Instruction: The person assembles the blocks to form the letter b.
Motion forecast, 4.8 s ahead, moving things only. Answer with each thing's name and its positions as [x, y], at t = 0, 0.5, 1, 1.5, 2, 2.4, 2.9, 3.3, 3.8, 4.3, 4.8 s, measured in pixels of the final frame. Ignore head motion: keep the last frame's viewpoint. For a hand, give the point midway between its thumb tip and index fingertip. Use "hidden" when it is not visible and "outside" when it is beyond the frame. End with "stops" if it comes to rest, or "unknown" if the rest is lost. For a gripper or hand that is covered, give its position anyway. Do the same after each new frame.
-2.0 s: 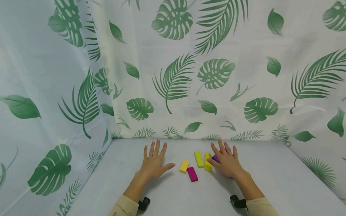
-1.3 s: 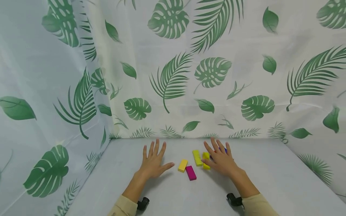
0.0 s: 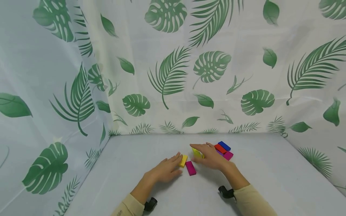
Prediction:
short pale orange-yellow block: [184, 160] [182, 161] [178, 164] [173, 168] [172, 174] [175, 174] [178, 175] stops
magenta block: [191, 168] [191, 168] [189, 164] [188, 162] [185, 156] [183, 155] [182, 158] [181, 160] [181, 160] [179, 162] [178, 163]
left hand: [187, 162] [187, 164] [184, 167] [179, 168] [178, 175] [180, 174] [183, 174] stops
right hand: [196, 152] [195, 164] [194, 163] [194, 161] [190, 156] [189, 155] [188, 157] [187, 158] [187, 158] [185, 160] [184, 162]

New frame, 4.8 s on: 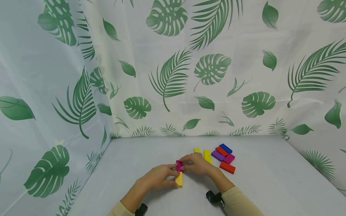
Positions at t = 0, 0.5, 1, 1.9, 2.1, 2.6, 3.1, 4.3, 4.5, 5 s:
right hand: [185, 164] [185, 166] [185, 168] [185, 168] [185, 168] [186, 165] [194, 154] [203, 153] stops

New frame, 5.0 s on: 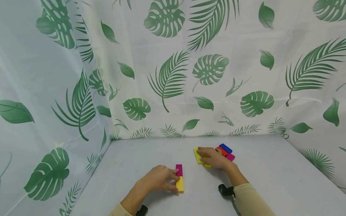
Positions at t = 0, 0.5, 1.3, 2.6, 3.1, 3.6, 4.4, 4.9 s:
long lemon-yellow block: [198, 156] [198, 156] [197, 156] [192, 156] [185, 154] [182, 154] stops
right hand: [204, 155] [204, 156] [202, 156] [196, 156] [190, 155] [187, 155] stops

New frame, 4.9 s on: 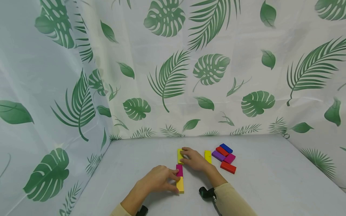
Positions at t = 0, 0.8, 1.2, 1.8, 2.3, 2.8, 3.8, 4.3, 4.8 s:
right hand: [185, 156] [184, 157] [184, 157] [184, 158] [184, 159] [184, 159] [193, 151] [201, 150] [207, 151]

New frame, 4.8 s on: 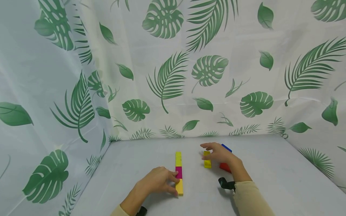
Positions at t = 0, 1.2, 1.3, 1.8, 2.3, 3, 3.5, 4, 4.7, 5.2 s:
long bright yellow block: [207, 160] [207, 160] [206, 159] [203, 159] [201, 158] [193, 154] [189, 152] [187, 149] [185, 147] [184, 146]
right hand: [206, 151] [211, 158] [210, 158] [208, 158] [205, 157] [198, 155] [195, 155] [192, 152] [191, 149] [190, 148]

